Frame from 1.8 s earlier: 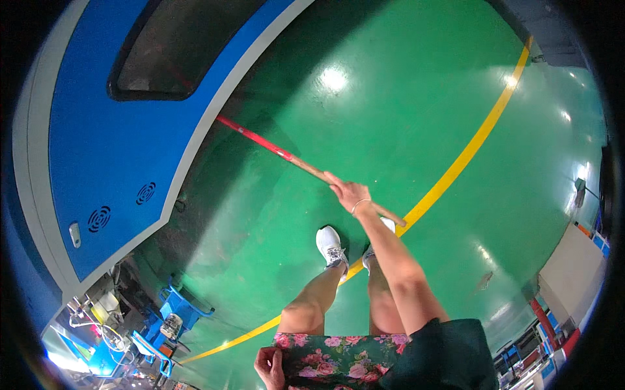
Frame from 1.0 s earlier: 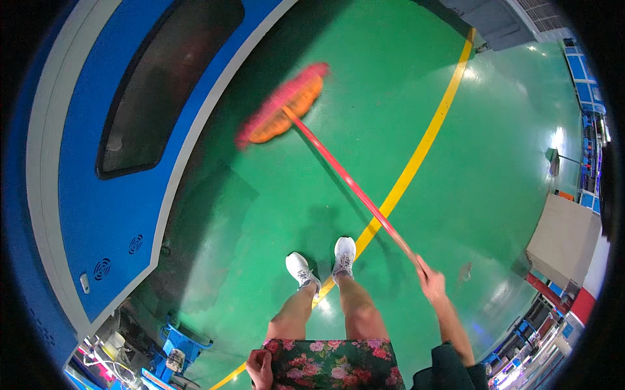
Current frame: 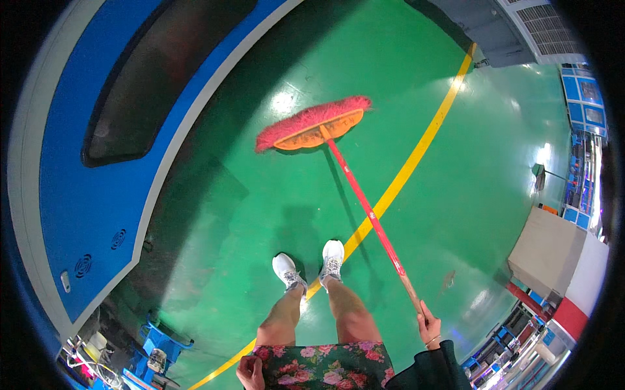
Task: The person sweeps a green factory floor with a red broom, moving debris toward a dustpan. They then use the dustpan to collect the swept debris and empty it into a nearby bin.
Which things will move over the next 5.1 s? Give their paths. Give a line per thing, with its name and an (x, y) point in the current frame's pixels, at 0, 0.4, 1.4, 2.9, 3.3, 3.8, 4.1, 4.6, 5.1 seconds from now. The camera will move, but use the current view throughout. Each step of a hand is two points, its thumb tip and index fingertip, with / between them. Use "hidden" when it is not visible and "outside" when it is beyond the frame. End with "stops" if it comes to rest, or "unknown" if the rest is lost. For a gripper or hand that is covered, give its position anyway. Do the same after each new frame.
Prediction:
red broom with long handle: (357, 191) (278, 102) (293, 203) (295, 286) (287, 287) (449, 280) (438, 275) (389, 208) (462, 274)
left hand: (258, 359)/(259, 359) (250, 349)/(252, 350) (266, 372)/(271, 373) (279, 382)/(280, 382) (299, 388)/(301, 389) (304, 385)/(305, 385) (303, 387)/(305, 387) (313, 386)/(313, 386) (335, 362)/(335, 361)
right hand: (418, 310)/(422, 296) (316, 167)/(317, 151) (394, 290)/(393, 274) (411, 327)/(404, 314) (366, 301)/(357, 290) (490, 333)/(492, 321) (478, 333)/(479, 321) (416, 258)/(414, 243) (476, 343)/(479, 332)

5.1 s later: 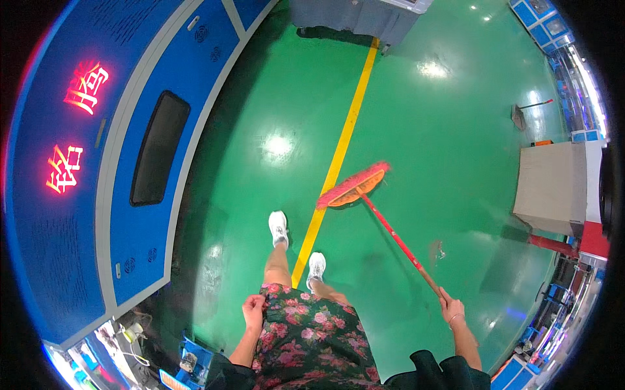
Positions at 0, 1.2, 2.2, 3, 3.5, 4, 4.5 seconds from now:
red broom with long handle: (391, 232) (229, 123) (264, 90) (308, 117) (275, 63) (321, 108) (326, 53)
left hand: (262, 298)/(264, 299) (217, 201)/(217, 204) (228, 191)/(228, 194) (226, 193)/(226, 196) (227, 199)/(227, 202) (234, 210)/(232, 212) (229, 210)/(228, 212)
right hand: (439, 299)/(439, 287) (259, 134)/(260, 131) (303, 121)/(307, 118) (357, 160)/(363, 160) (306, 93)/(311, 93) (360, 162)/(364, 165) (346, 93)/(351, 100)

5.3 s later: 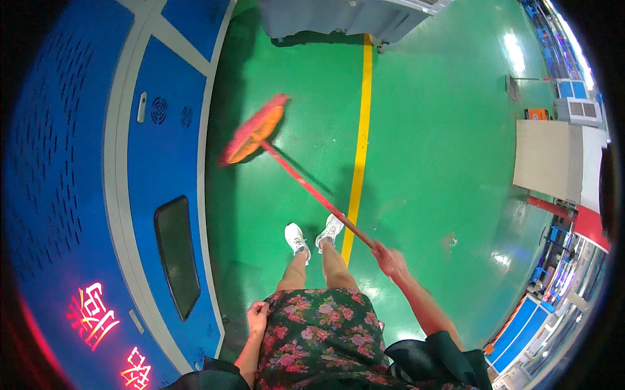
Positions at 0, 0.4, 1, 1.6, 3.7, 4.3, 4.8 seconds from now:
red broom with long handle: (305, 183) (334, 183) (387, 214) (395, 207) (479, 153) (484, 277) (459, 303)
left hand: (266, 304)/(266, 306) (265, 305)/(265, 307) (281, 295)/(280, 296) (284, 288)/(283, 288) (395, 140)/(391, 142) (508, 153)/(506, 155) (541, 260)/(534, 274)
right hand: (374, 251)/(377, 244) (401, 227)/(402, 224) (446, 277)/(447, 268) (438, 259)/(435, 248) (482, 225)/(481, 217) (464, 344)/(466, 337) (456, 306)/(445, 300)

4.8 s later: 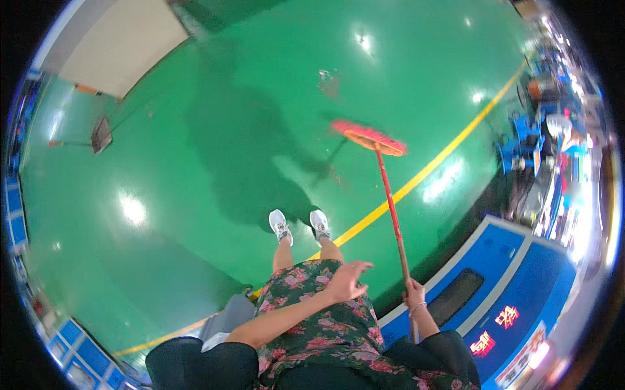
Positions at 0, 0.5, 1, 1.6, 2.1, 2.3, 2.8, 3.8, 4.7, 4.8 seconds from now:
red broom with long handle: (390, 198) (414, 236) (367, 196) (305, 116) (432, 183) (425, 177) (345, 109) (223, 83) (327, 44) (304, 53)
left hand: (366, 285)/(371, 266) (415, 266)/(419, 257) (344, 209)/(345, 207) (239, 168)/(222, 178) (419, 188)/(414, 186) (419, 171)/(419, 172) (330, 116)/(327, 122) (154, 104)/(154, 114) (290, 45)/(293, 46) (255, 54)/(260, 56)
right hand: (407, 281)/(405, 279) (395, 256)/(395, 256) (339, 210)/(341, 213) (267, 131)/(271, 135) (411, 190)/(411, 192) (394, 188)/(395, 190) (302, 128)/(304, 131) (207, 119)/(216, 119) (321, 78)/(325, 78) (288, 94)/(294, 94)

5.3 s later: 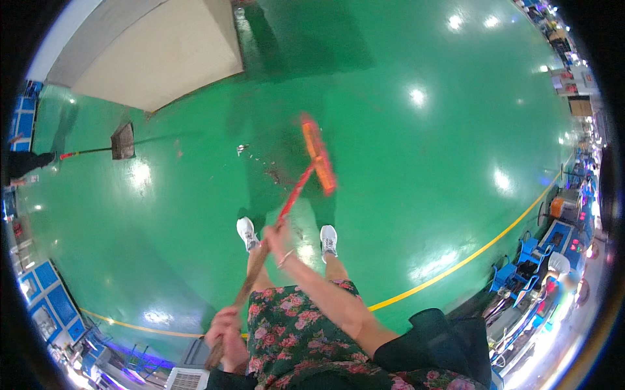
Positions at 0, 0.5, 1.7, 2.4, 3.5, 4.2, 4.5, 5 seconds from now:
red broom with long handle: (291, 202) (247, 176) (170, 218) (201, 194) (184, 177) (141, 157) (152, 182) (136, 173)
dark dustpan with red-tipped handle: (122, 143) (122, 143) (122, 143) (122, 143) (113, 146) (107, 154) (103, 172) (100, 207)
left hand: (235, 322)/(237, 326) (186, 245)/(187, 249) (104, 248)/(104, 252) (144, 237)/(140, 236) (76, 157)/(75, 157) (62, 170)/(65, 172) (58, 197)/(61, 199) (58, 227)/(63, 229)
right hand: (265, 225)/(270, 222) (249, 196)/(254, 191) (173, 223)/(174, 223) (226, 203)/(226, 203) (173, 216)/(183, 211) (142, 204)/(147, 193) (152, 246)/(156, 231) (149, 209)/(151, 197)

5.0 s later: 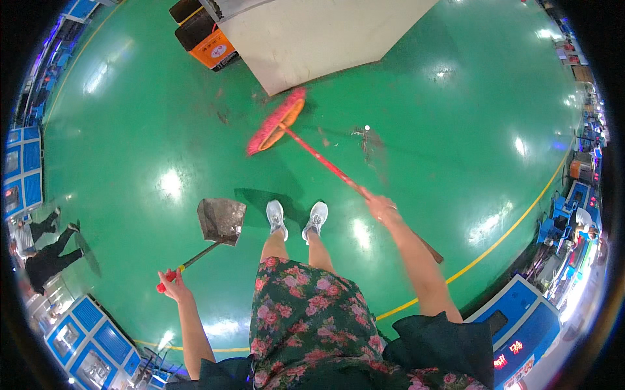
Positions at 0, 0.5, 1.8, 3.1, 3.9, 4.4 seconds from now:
red broom with long handle: (327, 164) (367, 202) (398, 150) (357, 202) (364, 200) (379, 213)
dark dustpan with red-tipped handle: (221, 222) (223, 222) (292, 148) (335, 149) (346, 154) (347, 156)
left hand: (159, 273)/(167, 274) (156, 283)/(163, 283) (246, 162)/(247, 164) (345, 172)/(340, 170) (359, 185)/(356, 179) (363, 188)/(360, 183)
right hand: (370, 204)/(366, 190) (421, 256)/(416, 240) (424, 217)/(425, 205) (330, 257)/(335, 251) (336, 257)/(338, 250) (350, 254)/(351, 249)

